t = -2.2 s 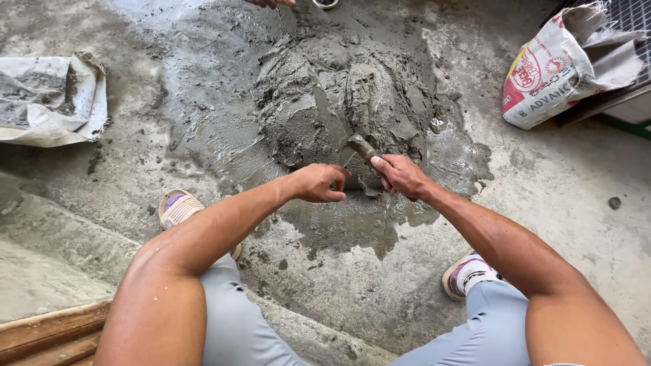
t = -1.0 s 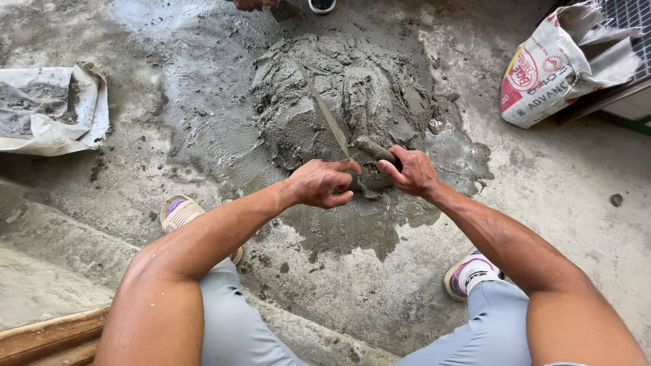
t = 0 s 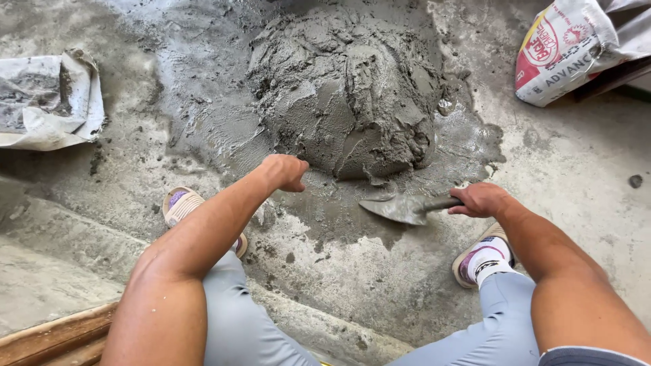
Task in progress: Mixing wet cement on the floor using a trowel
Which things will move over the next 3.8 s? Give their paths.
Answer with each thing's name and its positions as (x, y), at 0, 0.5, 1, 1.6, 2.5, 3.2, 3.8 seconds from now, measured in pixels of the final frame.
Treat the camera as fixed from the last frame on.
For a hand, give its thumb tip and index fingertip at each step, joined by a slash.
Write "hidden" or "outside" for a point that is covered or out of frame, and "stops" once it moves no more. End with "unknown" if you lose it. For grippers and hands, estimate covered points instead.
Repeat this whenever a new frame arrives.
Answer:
cement-coated pointed trowel with dark handle: (412, 209) (384, 171) (377, 84) (374, 184) (357, 134) (396, 100) (436, 205)
right hand: (450, 212)/(456, 201) (427, 176)/(437, 166) (399, 105)/(396, 126) (414, 188)/(425, 178) (394, 155)/(408, 152) (433, 126)/(445, 126) (486, 208)/(491, 201)

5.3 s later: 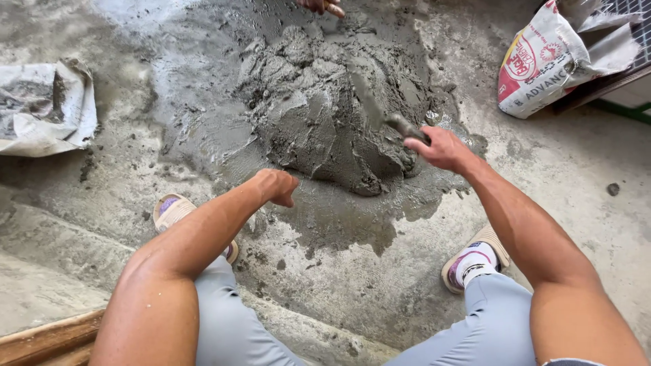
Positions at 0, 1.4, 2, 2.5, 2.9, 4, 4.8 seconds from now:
cement-coated pointed trowel with dark handle: (378, 115) (367, 117) (364, 192) (363, 189) (359, 140) (368, 127) (410, 221)
left hand: (288, 205)/(285, 192) (289, 204)/(287, 190) (288, 207)/(285, 191) (289, 204)/(287, 190) (289, 203)/(287, 189) (349, 184)/(345, 176) (383, 229)/(374, 219)
right hand: (405, 143)/(417, 148) (404, 149)/(407, 152) (410, 197)/(402, 185) (404, 196)/(403, 185) (400, 162)/(402, 154) (387, 190)/(389, 177) (460, 149)/(474, 137)

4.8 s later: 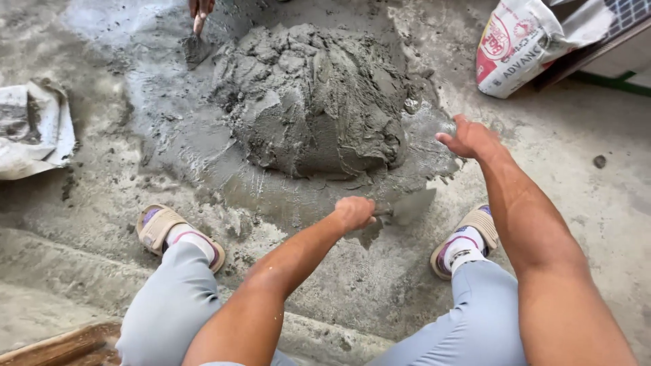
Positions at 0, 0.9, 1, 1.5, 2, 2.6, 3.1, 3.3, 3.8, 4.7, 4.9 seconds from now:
cement-coated pointed trowel with dark handle: (399, 210) (361, 108) (344, 88) (385, 144) (357, 185) (327, 92) (378, 106) (394, 174) (386, 181) (365, 96) (328, 73)
left hand: (372, 221)/(363, 212) (349, 145)/(334, 145) (344, 125)/(328, 128) (361, 173)/(345, 165) (325, 199)/(317, 189) (321, 132)/(309, 130) (362, 145)/(350, 142) (367, 202)/(359, 194) (365, 200)/(359, 207) (354, 138)/(352, 148) (325, 107)/(334, 121)
right hand: (442, 134)/(456, 120) (448, 142)/(463, 129) (446, 142)/(460, 130) (479, 132)/(488, 121) (486, 138)/(498, 130) (474, 140)/(485, 130) (473, 136)/(483, 126) (476, 139)/(486, 129) (470, 142)/(480, 132) (463, 142)/(474, 131) (452, 144)/(461, 132)

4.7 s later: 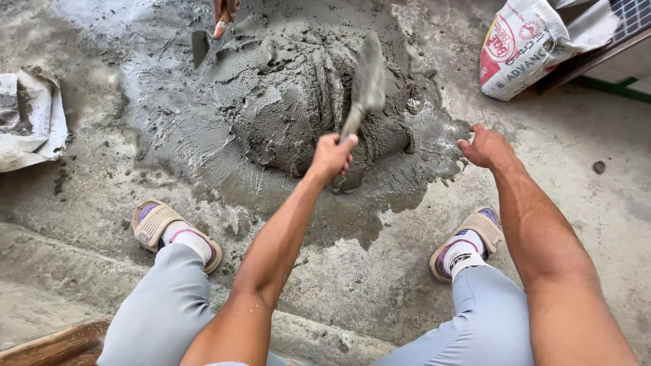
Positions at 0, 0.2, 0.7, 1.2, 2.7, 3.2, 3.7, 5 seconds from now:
cement-coated pointed trowel with dark handle: (365, 96) (328, 72) (377, 93) (446, 138) (365, 81) (368, 194) (347, 171) (321, 198)
left hand: (352, 138)/(351, 148) (325, 105)/(333, 120) (384, 156)/(368, 143) (393, 204)/(388, 180) (240, 175)/(230, 160) (234, 170)/(223, 158) (240, 167)/(227, 151) (234, 162)/(226, 148)
right hand: (461, 144)/(472, 133) (450, 145)/(460, 134) (364, 124)/(362, 137) (435, 154)/(435, 168) (386, 125)/(394, 114) (400, 191)/(414, 189) (380, 169)/(397, 173) (357, 203)/(367, 194)

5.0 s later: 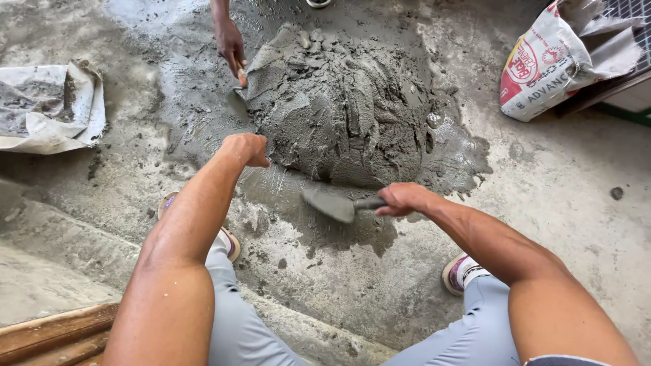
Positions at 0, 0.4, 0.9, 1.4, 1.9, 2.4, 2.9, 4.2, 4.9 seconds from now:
cement-coated pointed trowel with dark handle: (344, 207) (351, 186) (357, 131) (364, 119) (370, 118) (377, 174) (400, 175) (379, 126) (406, 110)
right hand: (380, 215)/(389, 207) (387, 195)/(398, 190) (383, 155)/(388, 159) (390, 145)/(392, 160) (393, 150)/(407, 152) (411, 172)/(414, 156) (437, 175)/(444, 164) (415, 142)/(428, 133) (426, 131)/(435, 147)

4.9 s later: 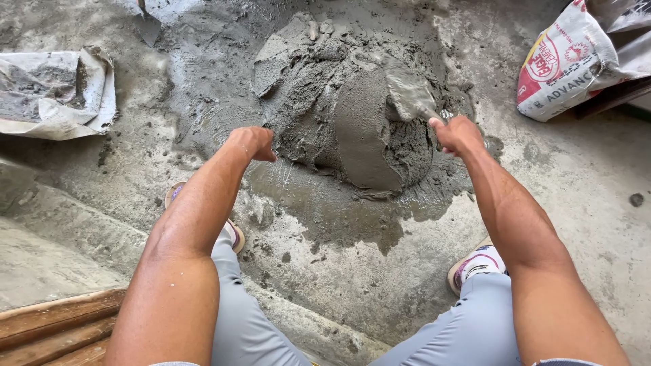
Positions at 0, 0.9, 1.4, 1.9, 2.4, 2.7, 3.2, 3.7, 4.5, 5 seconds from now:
cement-coated pointed trowel with dark handle: (417, 103) (434, 154) (424, 176) (393, 200) (379, 159) (426, 167) (409, 164) (379, 131) (425, 139) (421, 143)
right hand: (437, 125)/(446, 142) (449, 173)/(446, 194) (434, 199)/(428, 219) (386, 227)/(385, 244) (375, 198)/(374, 215) (413, 193)/(408, 211) (399, 179)/(392, 196) (371, 169)/(384, 182) (457, 175)/(474, 175) (418, 164)/(416, 179)

